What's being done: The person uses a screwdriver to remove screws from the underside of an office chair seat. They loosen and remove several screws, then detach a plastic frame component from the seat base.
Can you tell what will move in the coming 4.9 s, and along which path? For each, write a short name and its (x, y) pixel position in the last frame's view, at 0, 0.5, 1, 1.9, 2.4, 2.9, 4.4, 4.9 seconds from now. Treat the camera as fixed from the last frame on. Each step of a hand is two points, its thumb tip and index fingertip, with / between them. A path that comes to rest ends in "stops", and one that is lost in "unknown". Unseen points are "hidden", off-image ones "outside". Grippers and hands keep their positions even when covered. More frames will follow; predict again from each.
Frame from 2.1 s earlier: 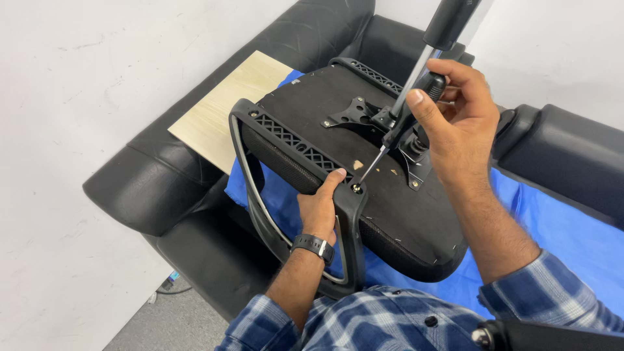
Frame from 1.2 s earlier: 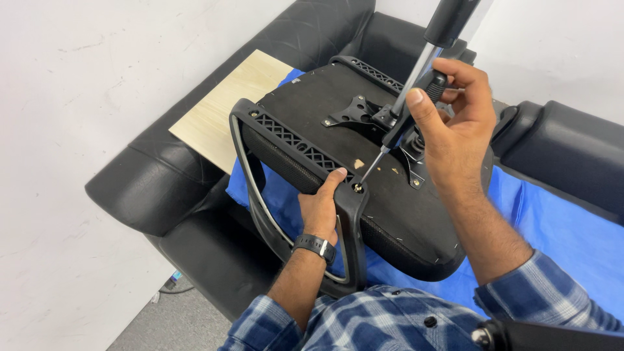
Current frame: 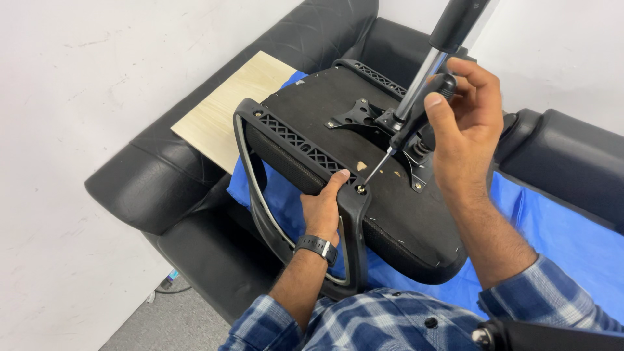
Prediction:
black-handled screwdriver: (408, 128) (405, 127) (407, 129) (405, 131) (410, 132) (432, 168) (385, 168) (439, 212)
small metal screw: (362, 189) (361, 188) (361, 189) (361, 190) (361, 191) (360, 190) (361, 176) hidden
left hand: (344, 174)/(329, 178) (345, 173)/(322, 181) (343, 173)/(323, 180) (342, 172)/(324, 177) (342, 172)/(329, 176) (339, 172)/(321, 178) (344, 165)/(308, 183) (385, 180)/(375, 171)
right hand: (434, 97)/(448, 72) (435, 97)/(446, 69) (437, 98)/(448, 76) (438, 107)/(445, 75) (448, 105)/(455, 69) (389, 142)/(388, 137) (363, 175)/(369, 174) (391, 188)/(396, 186)

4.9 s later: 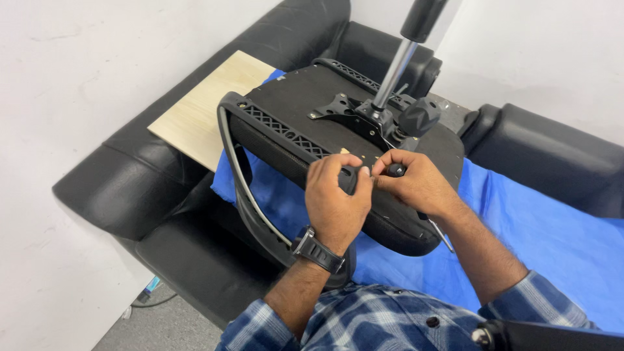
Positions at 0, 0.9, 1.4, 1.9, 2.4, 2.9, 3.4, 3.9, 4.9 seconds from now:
black-handled screwdriver: (417, 200) (540, 338) (544, 322) (453, 277) (356, 267) (325, 149) (288, 72) (286, 38) (266, 30)
small metal screw: (242, 105) (242, 105) (242, 105) (242, 105) (242, 105) (242, 105) (242, 105) (242, 105) (253, 92)
left hand: (366, 170)/(357, 162) (525, 287)/(516, 281) (522, 282)/(505, 275) (403, 231)/(411, 229) (286, 219)/(299, 216) (260, 106)/(260, 135) (260, 86)/(270, 109) (269, 97)/(273, 121) (267, 89)/(274, 122)
right hand: (372, 179)/(377, 178) (515, 287)/(513, 285) (514, 272)/(507, 277) (423, 225)/(417, 234) (335, 221)/(336, 217) (313, 105)/(318, 97) (291, 39)/(295, 14) outside outside

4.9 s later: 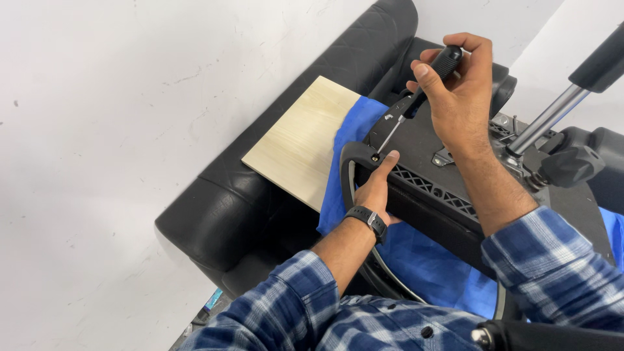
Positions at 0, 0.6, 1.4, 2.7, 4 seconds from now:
black-handled screwdriver: (416, 101) (401, 99) (400, 94) stops
right hand: (421, 65)/(448, 41) (404, 67)/(421, 39) (410, 56)/(427, 29) (409, 47)/(413, 28) (406, 52)/(419, 31)

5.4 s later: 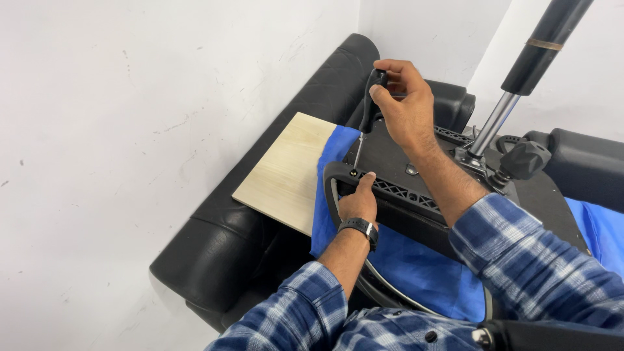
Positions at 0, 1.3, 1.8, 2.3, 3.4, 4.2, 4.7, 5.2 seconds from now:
right hand: (375, 88)/(378, 67) (378, 86)/(382, 72) (370, 92)/(373, 75) (379, 81)/(384, 59) (369, 87)/(379, 65) (385, 87)/(390, 66) (399, 76)/(387, 65) (379, 75)/(377, 64)

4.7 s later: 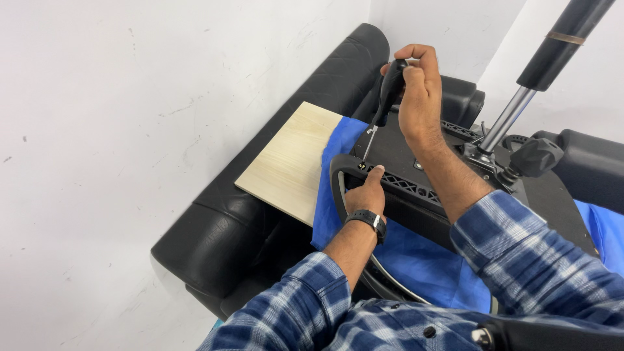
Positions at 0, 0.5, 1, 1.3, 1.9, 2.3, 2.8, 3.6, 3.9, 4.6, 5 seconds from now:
right hand: (411, 68)/(400, 56) (391, 66)/(389, 55) (389, 69)/(388, 55) (379, 71)/(394, 57) (384, 75)/(400, 60) (396, 73)/(401, 55) (380, 68)/(396, 54) (379, 74)/(390, 55) (376, 76)/(390, 57) (382, 78)/(390, 54) (383, 79)/(394, 56)

